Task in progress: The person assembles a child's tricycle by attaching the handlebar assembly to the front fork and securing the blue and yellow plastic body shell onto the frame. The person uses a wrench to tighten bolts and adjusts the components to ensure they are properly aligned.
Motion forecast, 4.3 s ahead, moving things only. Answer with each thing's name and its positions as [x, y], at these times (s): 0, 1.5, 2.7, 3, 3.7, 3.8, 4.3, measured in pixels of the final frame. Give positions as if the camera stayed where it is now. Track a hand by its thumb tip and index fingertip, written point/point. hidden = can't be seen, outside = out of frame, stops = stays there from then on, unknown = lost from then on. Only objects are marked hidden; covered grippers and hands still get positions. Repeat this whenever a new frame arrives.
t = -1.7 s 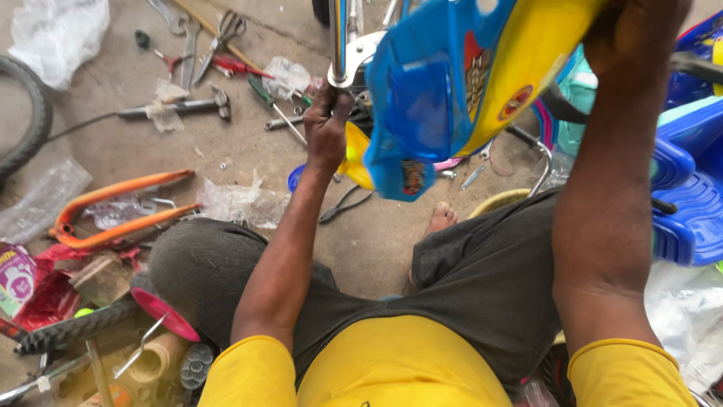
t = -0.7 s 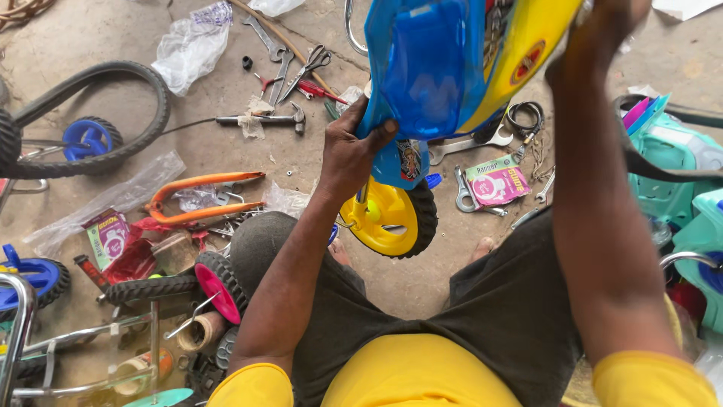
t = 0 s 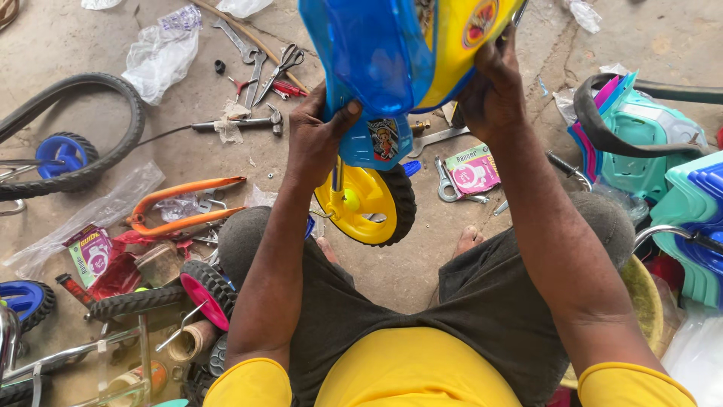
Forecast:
blue and yellow plastic body shell: [401, 51] [418, 53] [391, 59] [389, 56] [400, 55] [398, 53] [440, 58]
chrome tricycle frame with yellow wheels: [345, 141] [340, 135] [343, 143] [347, 137] [352, 132] [359, 132] [364, 98]
left hand: [360, 105]/[350, 73] [325, 80]/[350, 85] [322, 77]/[345, 82] [331, 77]/[341, 68] [334, 79]/[345, 75] [338, 82]/[342, 71] [342, 86]/[345, 72]
right hand: [488, 48]/[481, 12] [509, 52]/[473, 25] [370, 119]/[394, 91] [381, 108]/[412, 71] [383, 103]/[409, 69] [383, 104]/[408, 70] [412, 97]/[413, 84]

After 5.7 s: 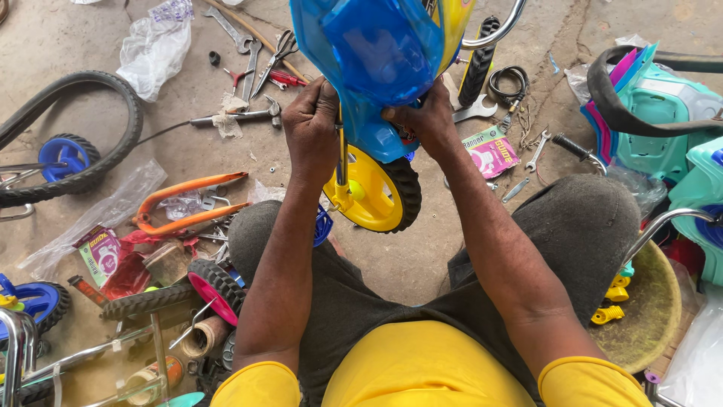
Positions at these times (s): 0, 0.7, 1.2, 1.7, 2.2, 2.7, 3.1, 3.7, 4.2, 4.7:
blue and yellow plastic body shell: [384, 47] [445, 34] [382, 47] [383, 43] [385, 45] [382, 43] [392, 44] [392, 48] [415, 46] [416, 53]
chrome tricycle frame with yellow wheels: [343, 130] [357, 94] [344, 133] [355, 151] [367, 166] [365, 167] [365, 169] [340, 145] [337, 150] [333, 154]
left hand: [333, 82]/[345, 77] [333, 86]/[342, 72] [331, 86]/[342, 72] [360, 104]/[351, 80] [369, 98]/[348, 94] [360, 95]/[342, 88] [360, 96]/[344, 90] [335, 99]/[347, 94] [320, 90]/[339, 90] [310, 88]/[334, 102]
right hand: [379, 114]/[408, 66] [413, 95]/[413, 70] [384, 111]/[408, 67] [384, 104]/[402, 65] [378, 107]/[389, 79] [395, 101]/[401, 60] [371, 111]/[384, 74] [374, 114]/[384, 77] [377, 117]/[383, 98] [427, 109]/[425, 72]

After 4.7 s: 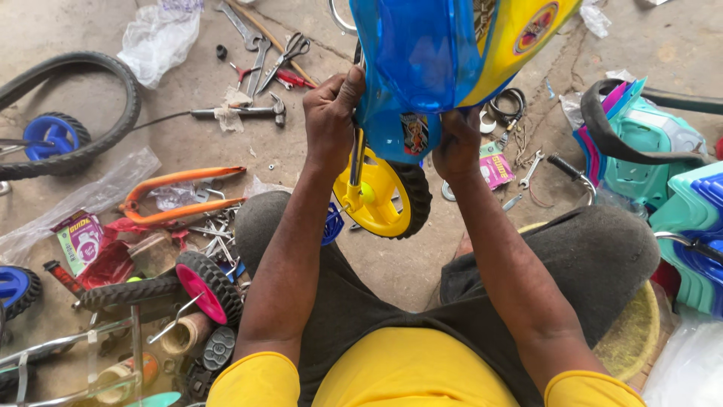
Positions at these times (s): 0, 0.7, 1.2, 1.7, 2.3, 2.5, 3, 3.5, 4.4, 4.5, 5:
blue and yellow plastic body shell: [452, 54] [505, 32] [658, 56] [551, 121] [594, 92] [619, 102] outside outside outside outside outside
chrome tricycle frame with yellow wheels: [360, 141] [380, 87] [380, 78] [380, 75] [371, 117] [414, 121] stops
left hand: [355, 71]/[372, 89] [351, 71]/[366, 85] [347, 71]/[364, 91] [341, 72]/[360, 90] [319, 136]/[331, 142] [326, 136]/[318, 133] [682, 257]/[711, 175] outside outside outside outside
right hand: [457, 107]/[457, 74] [526, 69]/[514, 61] [615, 101]/[614, 96] [531, 141]/[534, 138] [595, 117]/[604, 114] [648, 127]/[657, 122] outside outside outside outside outside

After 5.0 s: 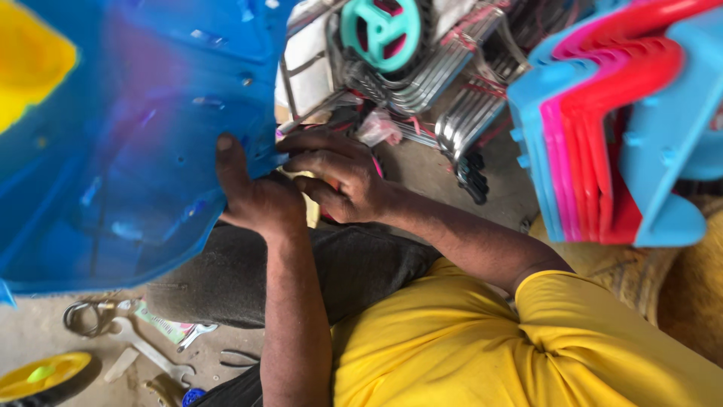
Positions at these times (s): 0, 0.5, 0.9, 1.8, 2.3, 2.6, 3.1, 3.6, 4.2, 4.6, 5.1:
blue and yellow plastic body shell: [130, 130] [93, 183] [104, 248] [16, 207] outside outside [1, 202] outside outside outside [9, 235]
chrome handlebar assembly with black grips: [213, 150] [213, 150] [213, 150] [282, 123] [97, 4] [41, 59] [100, 215] [81, 211] [70, 190] [54, 198] [55, 202]
left hand: [225, 145]/[229, 138] [210, 186]/[203, 186] [211, 202]/[192, 209] [128, 200]/[106, 210] [80, 242]/[68, 248] [72, 255]/[65, 260] [105, 265]/[91, 261] [112, 257]/[88, 259] [75, 257]/[54, 258] [68, 253]/[41, 260] [35, 279]/[35, 271]
right hand: [300, 183]/[294, 167] [312, 185]/[308, 175] [340, 200]/[330, 194] [329, 145]/[335, 135] [173, 52]/[168, 44] [118, 68]/[124, 81] [126, 160]/[128, 172] [107, 171]/[105, 168] [101, 166]/[121, 153] [106, 168]/[98, 150] [113, 183]/[124, 161]

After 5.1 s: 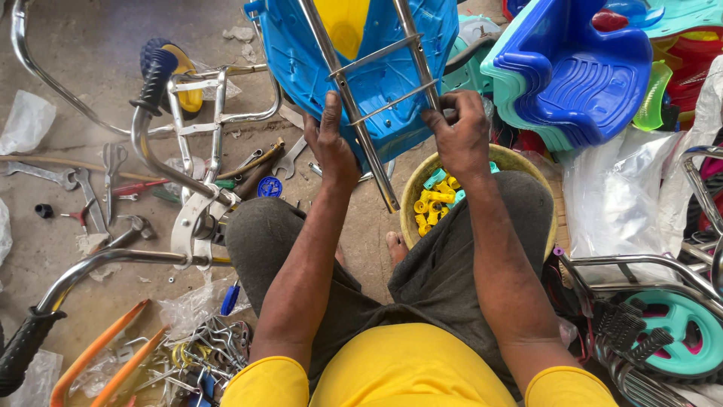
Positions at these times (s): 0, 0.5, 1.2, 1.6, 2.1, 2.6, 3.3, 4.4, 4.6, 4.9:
blue and yellow plastic body shell: [356, 62] [338, 50] [321, 49] [323, 51] [351, 54] [404, 64] [431, 65] [380, 64] [367, 73] [359, 63]
chrome handlebar assembly with black grips: [377, 62] [381, 72] [367, 62] [363, 65] [385, 76] [413, 103] [420, 104] [381, 80] [363, 79] [359, 72]
left hand: [332, 99]/[328, 85] [329, 102]/[296, 79] [327, 123]/[328, 112] [345, 116]/[323, 102] [349, 128]/[330, 108] [385, 138]/[370, 120] [392, 146]/[382, 133] [346, 116]/[351, 112] [339, 110]/[337, 112] [333, 103]/[336, 99]
right hand: [420, 111]/[438, 105] [427, 124]/[434, 125] [364, 150]/[369, 126] [357, 162]/[358, 135] [418, 127]/[429, 92] [424, 130]/[443, 102] [427, 119]/[447, 99] [405, 132]/[422, 104] [391, 151]/[411, 108] [392, 148]/[406, 112]

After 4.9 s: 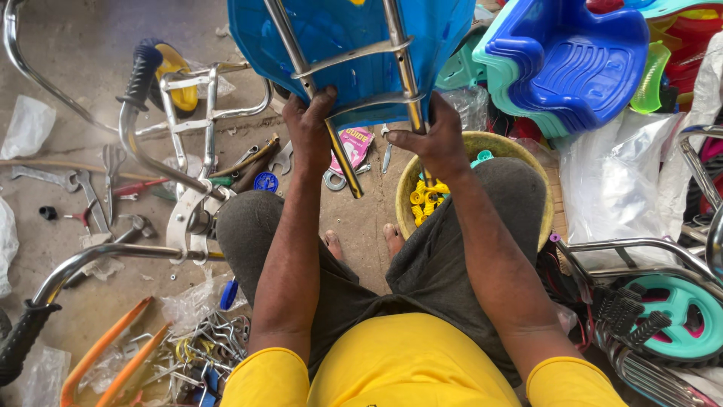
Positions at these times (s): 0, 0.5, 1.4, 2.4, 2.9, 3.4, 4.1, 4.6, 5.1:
blue and yellow plastic body shell: [352, 47] [372, 38] [384, 29] [380, 47] [358, 50] [357, 78] [341, 90] [383, 73] [347, 58]
chrome handlebar assembly with black grips: [352, 57] [318, 76] [315, 74] [335, 77] [283, 68] [269, 86] [255, 113] [253, 73] [239, 72]
left hand: [327, 89]/[331, 86] [338, 104]/[318, 93] [405, 111]/[355, 97] [406, 113]/[380, 107] [350, 111]/[336, 87] [324, 133]/[331, 86] [305, 150]/[314, 125] [268, 97]/[301, 106] [273, 109]/[284, 113]
right hand: [388, 134]/[401, 97] [407, 117]/[412, 99] [387, 115]/[394, 113] [384, 129]/[390, 118] [415, 107]/[423, 85] [410, 124]/[384, 115] [384, 153]/[377, 127] [381, 147]/[375, 125] [386, 107]/[357, 93]

